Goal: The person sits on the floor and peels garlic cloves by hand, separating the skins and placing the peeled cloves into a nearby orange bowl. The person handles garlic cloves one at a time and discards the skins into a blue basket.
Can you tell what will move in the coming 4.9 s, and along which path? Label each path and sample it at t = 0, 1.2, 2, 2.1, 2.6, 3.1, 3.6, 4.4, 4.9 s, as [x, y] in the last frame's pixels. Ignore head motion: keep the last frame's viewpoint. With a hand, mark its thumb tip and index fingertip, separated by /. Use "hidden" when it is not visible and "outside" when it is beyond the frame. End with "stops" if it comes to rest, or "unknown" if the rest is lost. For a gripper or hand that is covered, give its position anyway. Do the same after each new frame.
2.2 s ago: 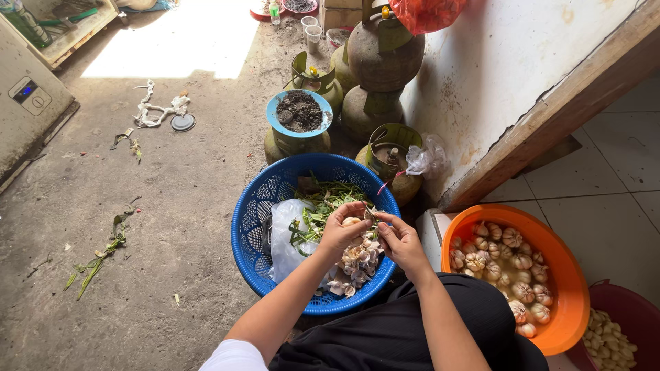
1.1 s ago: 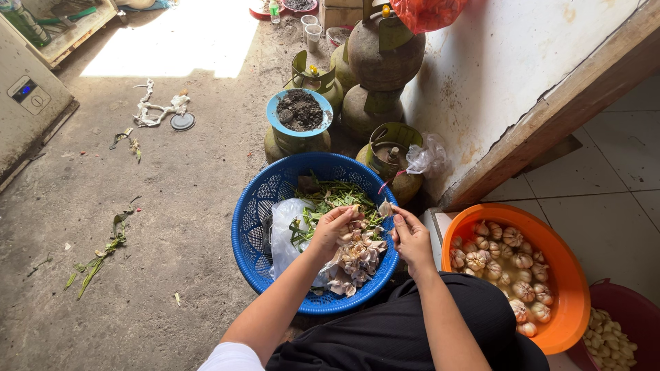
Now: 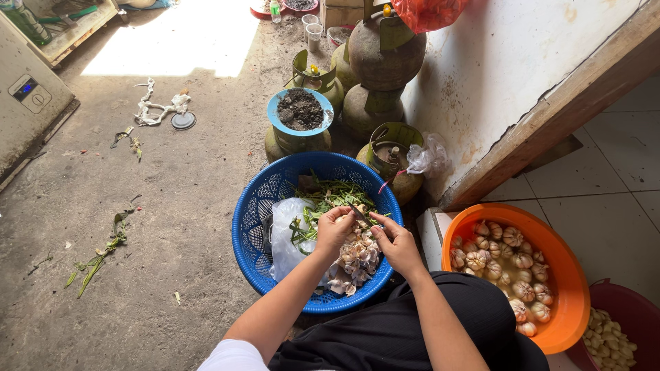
small paring knife: [363, 216] [383, 223] [385, 228] [385, 227] [384, 227] [384, 226] [385, 226] [397, 219] [516, 233]
partial garlic bulb: hidden [349, 239] [342, 235] [343, 235] [347, 240] [347, 237] [342, 233] [364, 234] [356, 236]
garlic clove: [352, 214] [369, 223] [357, 215] [358, 217] [366, 227] [368, 227] [357, 218] [383, 218] [497, 227]
left hand: [355, 208]/[357, 209] [361, 221]/[367, 218] [352, 213]/[357, 209] [354, 215]/[359, 211] [361, 224]/[367, 222] [362, 227]/[367, 223] [353, 213]/[357, 212] [375, 219]/[376, 217] [364, 216]/[368, 215]
right hand: [371, 229]/[370, 213] [376, 226]/[374, 225] [371, 232]/[371, 225] [372, 232]/[372, 220] [369, 232]/[370, 229] [372, 231]/[374, 231] [373, 235]/[379, 234] [380, 225]/[383, 221] [494, 237]/[497, 232]

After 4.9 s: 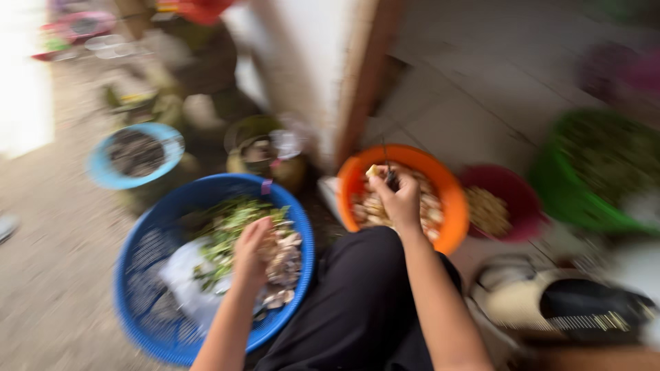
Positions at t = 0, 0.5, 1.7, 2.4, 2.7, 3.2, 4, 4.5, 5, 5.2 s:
small paring knife: [389, 168] [523, 183] [302, 218] [299, 213] [278, 211] [271, 217] [284, 212] [281, 210] [281, 218] [280, 219]
partial garlic bulb: [267, 245] [281, 241] hidden [275, 236] [272, 239] [275, 239] [280, 240] [277, 239] [265, 233] [262, 233]
garlic clove: hidden hidden [288, 224] [289, 217] [276, 216] [273, 220] [284, 215] [285, 215] [277, 219] [276, 219]
left hand: [263, 223]/[269, 219] [269, 223]/[280, 219] [279, 216]/[284, 211] [285, 220]/[285, 220] [270, 218]/[272, 217] [273, 218]/[274, 221] [276, 214]/[285, 213] [283, 217]/[284, 217] [281, 223]/[277, 220] [280, 222]/[275, 221]
right hand: [375, 180]/[376, 175] [505, 188]/[508, 186] [293, 227]/[291, 227] [289, 224]/[287, 221] [292, 220]/[281, 207] [287, 225]/[277, 212] [293, 216]/[289, 221] [297, 214]/[291, 219] [289, 222]/[280, 219] [287, 224]/[278, 220]

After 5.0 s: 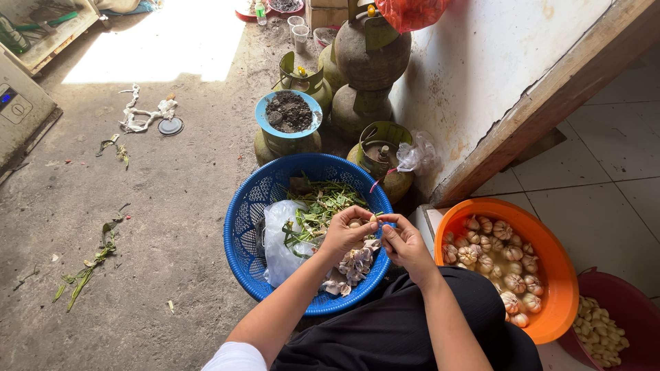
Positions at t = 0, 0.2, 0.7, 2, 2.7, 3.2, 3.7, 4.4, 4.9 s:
small paring knife: [378, 220] [377, 219] [377, 220] [378, 222] [374, 220] [378, 223] [382, 234] outside [466, 246]
partial garlic bulb: [356, 225] [353, 224] [353, 224] [351, 226] [348, 229] [335, 234] [347, 241] [354, 250] [371, 240]
garlic clove: [373, 218] [372, 218] [373, 218] [371, 220] [363, 215] [340, 215] [368, 227] hidden hidden
left hand: [374, 224]/[371, 220] [373, 223]/[369, 219] [373, 221]/[372, 220] [372, 224]/[370, 220] [360, 212]/[362, 211] [340, 209]/[342, 209] [360, 225]/[361, 227] [359, 229]/[366, 232] [359, 215]/[375, 219]
right hand: [384, 226]/[376, 220] [382, 227]/[373, 219] [384, 228]/[375, 219] [383, 227]/[373, 217] [382, 225]/[373, 217] [372, 237]/[377, 216] [364, 235]/[373, 226] [647, 316]/[651, 328] [445, 243]/[448, 233]

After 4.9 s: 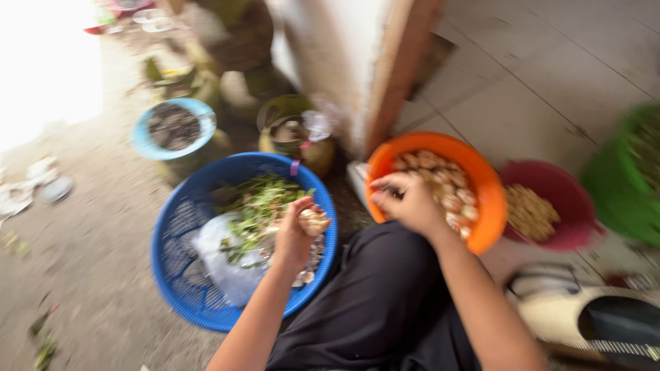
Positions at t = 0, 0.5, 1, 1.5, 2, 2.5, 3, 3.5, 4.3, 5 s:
small paring knife: [394, 192] [324, 215] [338, 187] [321, 196] [297, 203] [303, 205] [310, 200] [308, 200] [308, 199] [312, 194]
partial garlic bulb: [312, 221] [295, 218] [292, 221] [295, 215] [293, 225] [297, 224] [301, 219] [295, 216] stops
garlic clove: hidden [307, 216] [321, 204] [308, 199] [297, 206] [304, 208] [309, 202] [309, 202] [304, 196] [307, 195]
left hand: [291, 203]/[308, 199] [291, 204]/[295, 201] [297, 202]/[299, 201] [302, 203]/[302, 197] [296, 205]/[297, 206] [301, 206]/[302, 208] [303, 199]/[311, 200] [306, 206]/[305, 205] [306, 202]/[304, 195] [309, 198]/[309, 195]
right hand: [375, 197]/[375, 186] [305, 230]/[308, 219] [325, 198]/[321, 204] [324, 195]/[313, 190] [309, 214]/[302, 195] [313, 211]/[306, 208] [317, 202]/[316, 208] [318, 203]/[314, 207] [313, 206]/[304, 193] [319, 200]/[309, 195]

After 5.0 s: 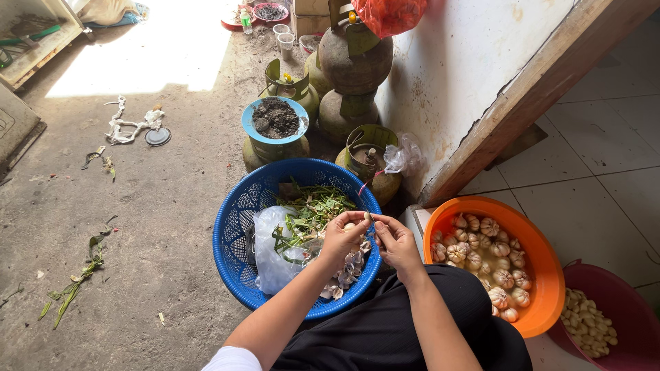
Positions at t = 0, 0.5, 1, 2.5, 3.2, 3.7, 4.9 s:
small paring knife: [371, 217] [370, 211] [367, 210] [380, 229] [655, 318] [432, 238] [392, 227]
partial garlic bulb: [350, 227] [349, 227] [346, 230] [343, 242] [363, 250] [371, 236] [365, 237]
garlic clove: [367, 216] [365, 217] [365, 217] [358, 223] [612, 298] hidden hidden
left hand: [368, 220]/[367, 217] [367, 220]/[366, 215] [360, 219]/[365, 218] [351, 222]/[354, 227] [366, 226]/[376, 232] [361, 216]/[375, 217] [378, 226]/[378, 224]
right hand: [377, 225]/[369, 217] [381, 223]/[371, 217] [380, 224]/[370, 218] [361, 230]/[365, 224] [630, 304]/[645, 303] [413, 242]/[419, 235] [382, 231]/[386, 225]

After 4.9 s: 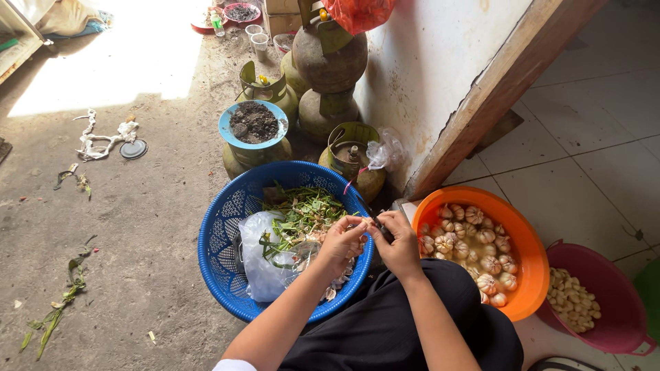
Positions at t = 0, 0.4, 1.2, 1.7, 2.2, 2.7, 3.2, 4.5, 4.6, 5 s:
small paring knife: [378, 224] [351, 220] [366, 221] [370, 223] [374, 208] [364, 223] [364, 225] [361, 219] [363, 219] [374, 229]
partial garlic bulb: [353, 236] [341, 235] [349, 239] [350, 241] [348, 231] [340, 228] [340, 228] [331, 227] [329, 230] [323, 232]
garlic clove: [366, 222] [354, 218] [362, 222] [363, 224] [366, 222] [357, 219] [357, 218] [351, 216] [340, 214] [328, 214]
left hand: [365, 223]/[365, 222] [351, 221]/[353, 214] [359, 223]/[361, 224] [357, 219]/[364, 223] [365, 226]/[366, 219] [356, 225]/[355, 216] [358, 223]/[355, 218] [343, 216]/[346, 212] [335, 212]/[338, 208] [326, 211]/[329, 210]
right hand: [369, 228]/[372, 222] [363, 233]/[360, 212] [371, 227]/[366, 227] [375, 226]/[370, 230] [385, 216]/[378, 217] [366, 228]/[359, 219] [367, 226]/[358, 218] [369, 223]/[360, 216] [371, 222]/[361, 215] [360, 234]/[358, 230]

